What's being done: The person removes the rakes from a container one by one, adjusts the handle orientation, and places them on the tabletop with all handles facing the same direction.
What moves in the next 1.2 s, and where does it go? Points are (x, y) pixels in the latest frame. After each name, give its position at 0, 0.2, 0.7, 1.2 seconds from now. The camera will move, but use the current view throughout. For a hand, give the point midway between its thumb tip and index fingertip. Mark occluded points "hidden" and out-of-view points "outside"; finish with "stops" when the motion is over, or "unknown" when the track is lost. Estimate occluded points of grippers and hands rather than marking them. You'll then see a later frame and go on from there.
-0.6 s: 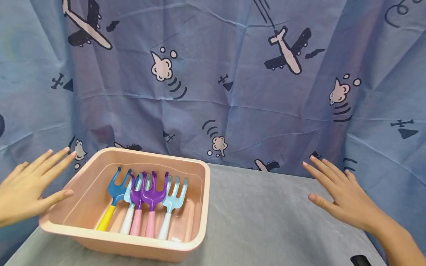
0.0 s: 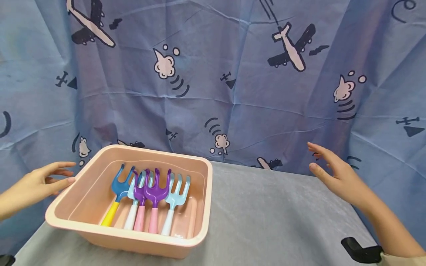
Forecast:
right hand: (314, 154) (306, 148) (276, 137) (246, 137)

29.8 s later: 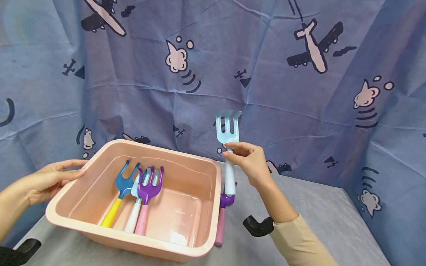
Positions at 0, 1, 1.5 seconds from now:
light blue toy rake with white handle: (229, 151) (248, 158) (254, 170)
right hand: (232, 150) (251, 155) (258, 166)

